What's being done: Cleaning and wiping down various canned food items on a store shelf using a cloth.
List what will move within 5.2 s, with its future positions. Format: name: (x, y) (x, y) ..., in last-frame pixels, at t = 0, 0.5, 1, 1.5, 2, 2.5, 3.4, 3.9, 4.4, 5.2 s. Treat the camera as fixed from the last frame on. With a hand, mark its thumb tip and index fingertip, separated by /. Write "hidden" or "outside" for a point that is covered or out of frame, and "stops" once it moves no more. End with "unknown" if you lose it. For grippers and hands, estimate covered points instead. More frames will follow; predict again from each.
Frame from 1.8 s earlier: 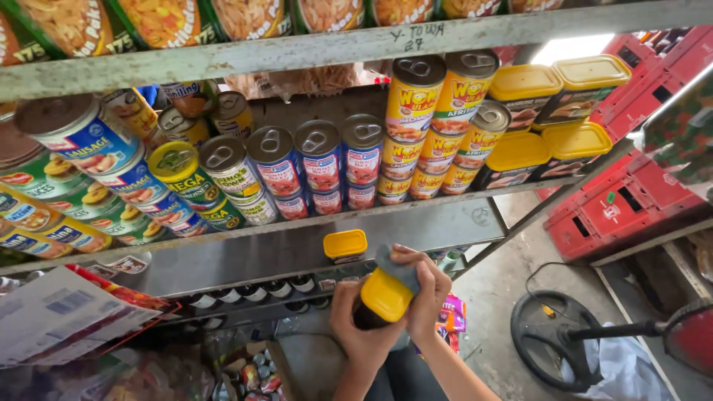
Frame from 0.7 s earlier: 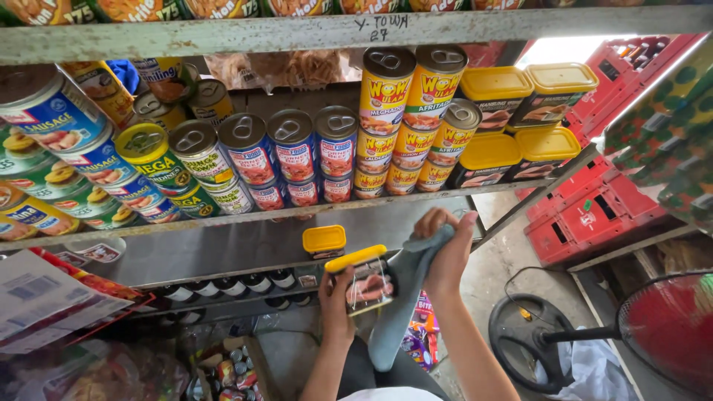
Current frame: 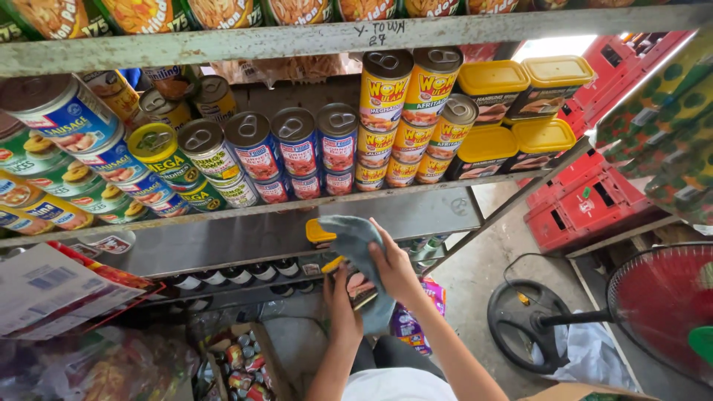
black luncheon meat can with yellow lid: (354, 278) (357, 279) (340, 302) (312, 308) (303, 315) (320, 293) (312, 305) (316, 301) (299, 308) (309, 305)
gray-blue cloth: (362, 256) (369, 251) (352, 269) (328, 268) (325, 280) (338, 262) (332, 262) (347, 251) (303, 264) (337, 269)
left hand: (341, 270)/(339, 260) (328, 271)/(347, 263) (325, 291)/(338, 278) (299, 297)/(310, 280) (261, 308)/(290, 289) (285, 281)/(295, 271) (316, 301)/(310, 279) (290, 305)/(300, 278) (283, 294)/(300, 277) (260, 299)/(293, 278)
right hand: (371, 245)/(372, 219) (377, 235)/(347, 242) (357, 255)/(352, 244) (329, 289)/(329, 271) (323, 276)/(327, 265) (323, 278)/(328, 271) (323, 266)/(326, 253) (347, 246)/(344, 260) (291, 294)/(296, 265) (340, 252)/(313, 246)

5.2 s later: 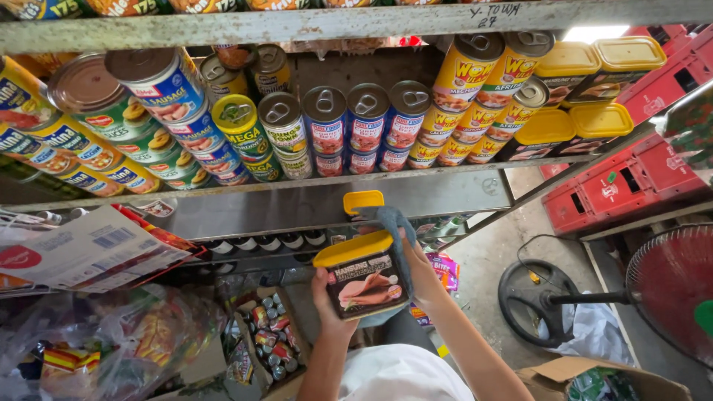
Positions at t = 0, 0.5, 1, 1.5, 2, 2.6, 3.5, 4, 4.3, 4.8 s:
black luncheon meat can with yellow lid: (362, 277) (368, 265) (369, 258) (372, 270) (353, 267) (347, 265) (354, 260) (384, 289) (368, 284) (327, 267)
gray-blue cloth: (398, 245) (398, 237) (405, 235) (403, 217) (375, 245) (365, 256) (344, 268) (341, 243) (347, 238) (350, 289)
left hand: (319, 270)/(345, 252) (347, 254)/(353, 245) (384, 268)/(364, 243) (338, 258)/(363, 247) (328, 256)/(352, 236) (324, 256)/(363, 237) (396, 291)/(357, 239) (408, 305)/(365, 246) (399, 300)/(346, 248) (352, 277)/(316, 238)
right hand: (404, 229)/(373, 222) (394, 244)/(387, 238) (399, 235)/(393, 233) (405, 215)/(407, 208) (371, 274)/(362, 248) (385, 271)/(369, 244) (380, 290)/(365, 262) (371, 236)/(354, 216) (368, 243)/(353, 224) (373, 299)/(356, 290)

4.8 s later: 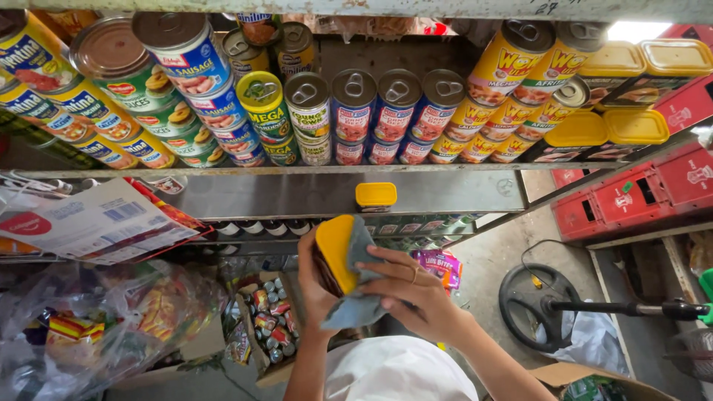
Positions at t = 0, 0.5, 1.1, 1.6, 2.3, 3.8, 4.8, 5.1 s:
black luncheon meat can with yellow lid: (336, 260) (371, 278) (388, 283) (375, 280) (383, 294) (357, 276) (408, 244) (491, 243)
gray-blue cloth: (360, 284) (386, 266) (406, 251) (380, 262) (390, 265) (389, 269) (438, 297) (511, 314)
left hand: (362, 272)/(327, 228) (399, 301)/(356, 239) (410, 305)/(371, 246) (398, 301)/(357, 237) (400, 321)/(366, 248) (320, 279)/(343, 255) (406, 255)/(397, 227) (484, 259)/(477, 216)
right hand: (382, 297)/(366, 286) (388, 291)/(381, 239) (411, 262)/(423, 235) (395, 281)/(389, 267) (394, 273)/(392, 260) (395, 237)/(378, 245) (449, 270)/(448, 257) (506, 263)/(507, 247)

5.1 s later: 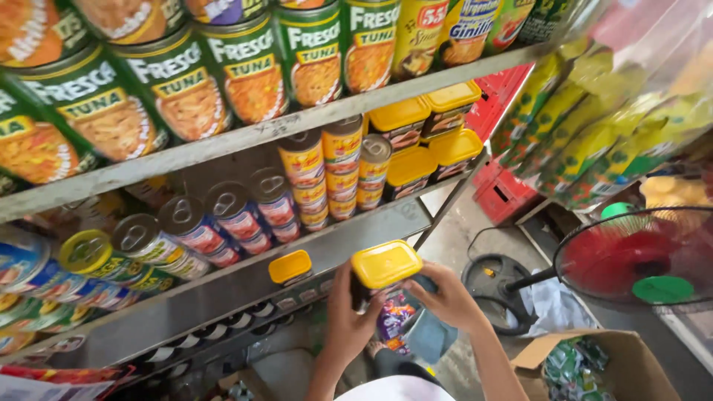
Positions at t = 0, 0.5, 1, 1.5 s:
black luncheon meat can with yellow lid: (384, 273) (435, 178) (450, 132) (453, 114)
gray-blue cloth: (429, 327) (445, 228) (455, 203) (454, 183)
left hand: (381, 292)/(359, 257) (421, 204)/(397, 161) (435, 155)/(415, 128) (434, 161)/(429, 125)
right hand: (407, 284)/(404, 268) (447, 191)/(448, 166) (459, 142)/(464, 127) (455, 147)/(479, 114)

